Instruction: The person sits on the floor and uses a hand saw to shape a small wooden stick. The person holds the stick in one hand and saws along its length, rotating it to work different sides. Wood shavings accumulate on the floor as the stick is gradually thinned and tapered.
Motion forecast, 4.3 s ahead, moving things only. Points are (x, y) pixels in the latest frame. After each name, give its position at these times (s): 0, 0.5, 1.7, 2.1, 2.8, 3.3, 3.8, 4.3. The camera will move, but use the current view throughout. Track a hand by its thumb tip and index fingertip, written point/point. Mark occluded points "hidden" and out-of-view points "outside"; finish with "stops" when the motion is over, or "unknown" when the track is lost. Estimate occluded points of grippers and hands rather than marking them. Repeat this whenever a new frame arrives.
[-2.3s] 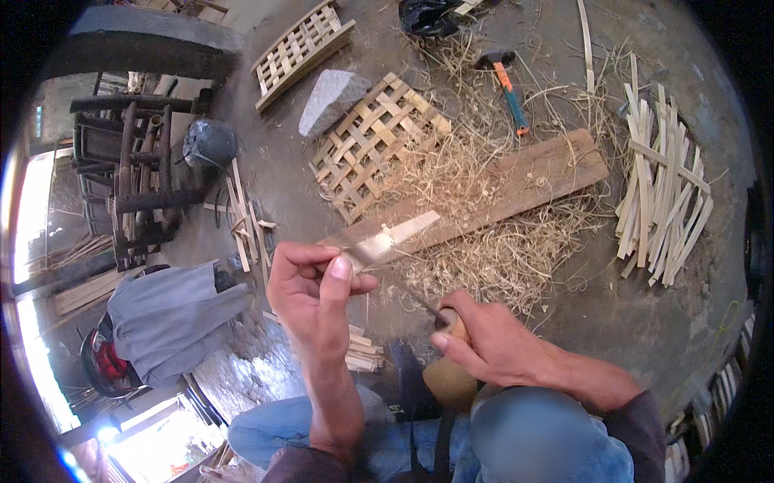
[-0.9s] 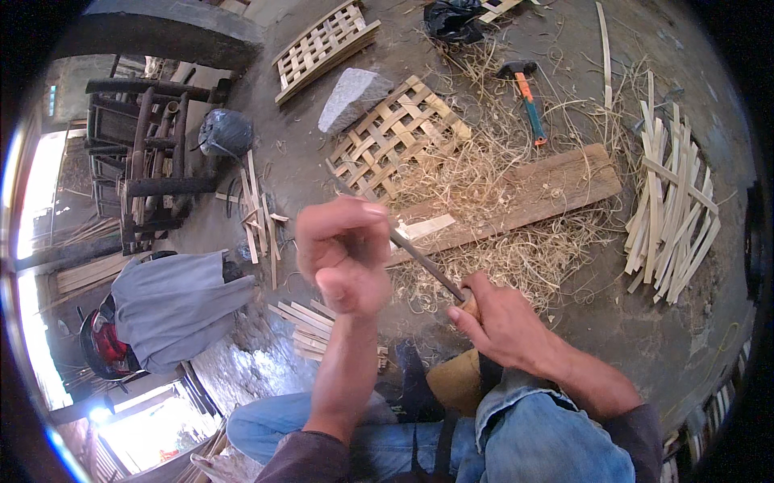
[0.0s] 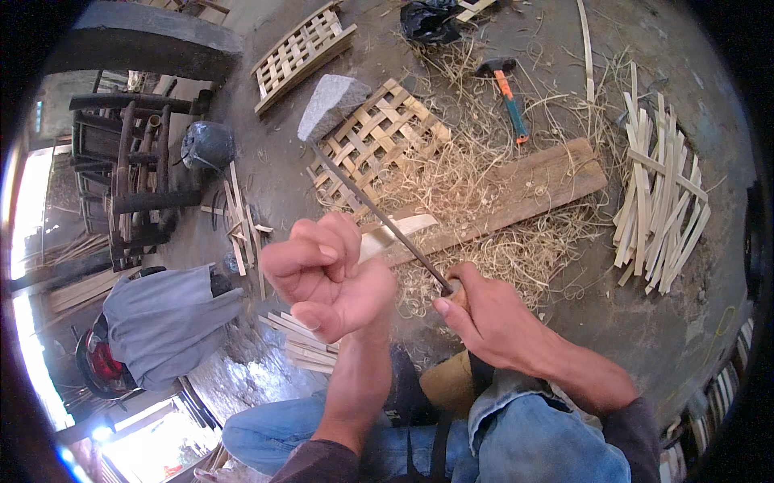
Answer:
flat pale bamboo strip: (377, 240) (403, 237) (454, 226) (447, 234) (406, 237) (411, 233) (421, 239) (420, 235)
long knife with wooden handle: (405, 242) (410, 248) (431, 238) (422, 256) (415, 249) (442, 240) (428, 239) (426, 216)
left hand: (299, 350)/(322, 252) (309, 352)/(351, 218) (380, 349)/(427, 198) (360, 368)/(404, 219) (328, 363)/(358, 248) (358, 360)/(361, 245) (376, 357)/(364, 249) (382, 376)/(368, 257)
right hand: (437, 304)/(457, 282) (443, 302)/(468, 286) (451, 295)/(471, 274) (450, 295)/(464, 276) (453, 305)/(474, 286) (465, 286)/(486, 275) (465, 290)/(481, 273) (462, 287)/(478, 266)

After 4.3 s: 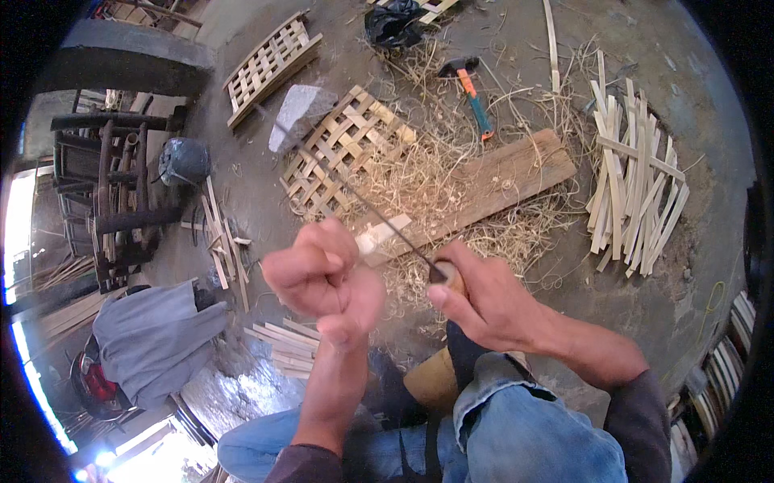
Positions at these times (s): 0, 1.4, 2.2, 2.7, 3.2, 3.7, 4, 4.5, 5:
flat pale bamboo strip: (368, 240) (352, 241) (358, 233) (362, 231) (356, 236) (361, 248) (357, 245) (361, 239) (364, 241)
long knife with wooden handle: (387, 222) (390, 235) (422, 245) (380, 243) (424, 259) (386, 255) (379, 242) (380, 231) (389, 250)
left hand: (339, 371)/(324, 264) (291, 377)/(314, 248) (294, 360)/(316, 225) (294, 372)/(313, 234) (302, 376)/(310, 246) (301, 365)/(317, 243) (299, 355)/(320, 250) (313, 358)/(318, 251) (319, 360)/(322, 248)
right hand: (425, 288)/(442, 267) (432, 290)/(450, 271) (438, 279)/(461, 270) (424, 297)/(445, 281) (438, 300)/(452, 279) (428, 300)/(451, 286) (426, 306)/(446, 287) (427, 300)/(444, 270) (427, 302)/(445, 280)

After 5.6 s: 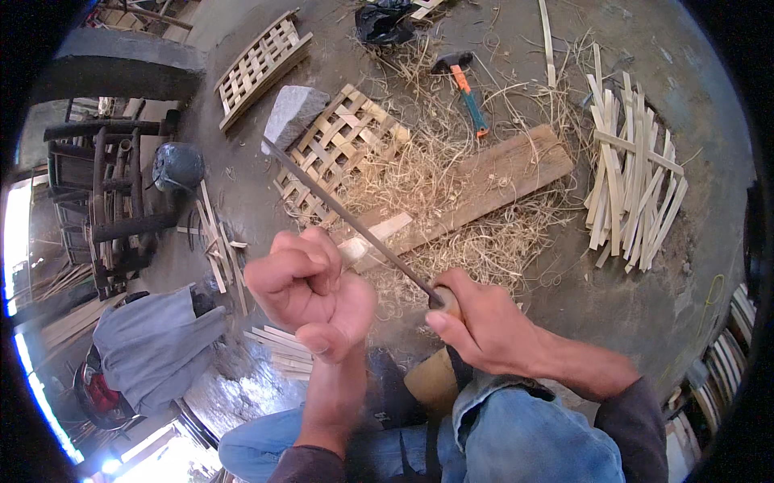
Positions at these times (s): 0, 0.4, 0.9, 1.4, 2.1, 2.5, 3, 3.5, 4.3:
flat pale bamboo strip: (354, 249) (370, 254) (373, 261) (359, 257) (372, 252) (360, 257) (360, 258) (368, 269) (359, 269)
long knife with wooden handle: (379, 245) (378, 268) (375, 268) (375, 264) (378, 264) (388, 245) (397, 266) (406, 276) (400, 274)
left hand: (317, 377)/(304, 264) (328, 392)/(314, 274) (318, 365)/(311, 266) (288, 345)/(302, 235) (321, 362)/(312, 251) (316, 368)/(301, 274) (318, 392)/(299, 282) (335, 391)/(311, 294) (308, 372)/(296, 295)
right hand: (429, 316)/(445, 293) (421, 315)/(441, 296) (421, 315)/(439, 294) (419, 319)/(440, 302) (422, 308)/(437, 287) (430, 310)/(443, 294) (443, 319)/(456, 302) (446, 327)/(458, 309) (436, 322)/(447, 306)

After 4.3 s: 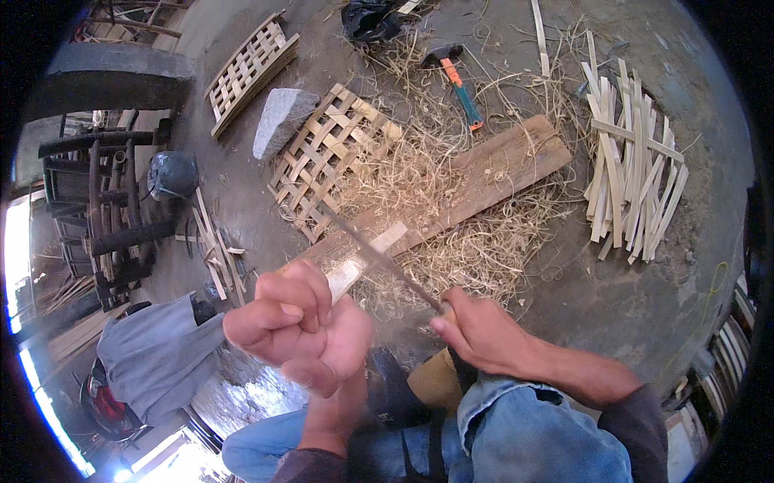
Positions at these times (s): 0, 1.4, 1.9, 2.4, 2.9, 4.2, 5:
long knife with wooden handle: (397, 270) (369, 279) (361, 284) (361, 288) (365, 291) stops
left hand: (295, 384)/(282, 303) (265, 360)/(259, 296) (271, 361)/(267, 305) (277, 341)/(266, 309) (273, 341)/(269, 319) (290, 366)/(280, 338) (315, 382)/(290, 357)
right hand: (435, 320)/(447, 302) (413, 327)/(425, 301) (417, 335)/(424, 306) (419, 327)/(432, 304) (420, 345)/(428, 313) (422, 343)/(430, 316) (411, 330)/(433, 313)

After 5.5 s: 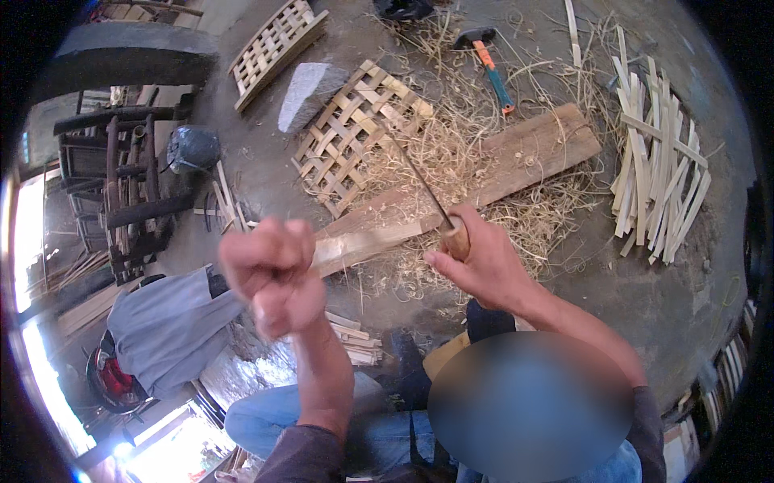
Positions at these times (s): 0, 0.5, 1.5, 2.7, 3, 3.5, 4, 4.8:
flat pale bamboo strip: (345, 249) (344, 254) (353, 281) (320, 237) (330, 228) (327, 233) (333, 239) (349, 260)
long knife with wooden handle: (432, 196) (379, 185) (445, 190) (416, 233) (413, 230) (414, 230) (438, 226) (430, 227)
left hand: (264, 303)/(270, 258) (186, 163)/(234, 158) (347, 307)/(335, 280) (273, 256)/(282, 230) (260, 260)/(293, 233) (260, 267)/(293, 239) (274, 281)/(305, 246) (303, 333)/(335, 295)
right hand: (430, 256)/(447, 219) (388, 277)/(392, 243) (428, 233)/(432, 231) (448, 274)/(457, 254) (444, 272)/(453, 254) (451, 268)/(458, 251) (464, 264)/(472, 249) (471, 267)/(471, 249)

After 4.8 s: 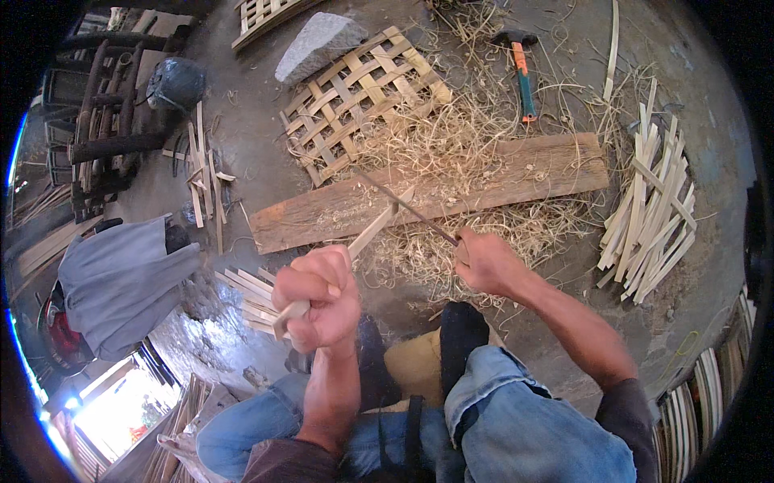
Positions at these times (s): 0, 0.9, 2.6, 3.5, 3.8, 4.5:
flat pale bamboo strip: (351, 251) (330, 250) (338, 242) (342, 243) (350, 245) (344, 250)
long knife with wooden handle: (423, 217) (401, 227) (405, 226) (400, 240) (431, 248) (397, 247)
left hand: (287, 337)/(325, 289) (236, 300)/(282, 271) (267, 283)/(313, 249) (273, 319)/(310, 272) (283, 342)/(314, 288) (259, 321)/(315, 264)
right hand: (458, 269)/(462, 249) (432, 270)/(442, 257) (432, 280)/(442, 263) (439, 279)/(446, 257) (443, 274)/(446, 253) (439, 283)/(440, 260)

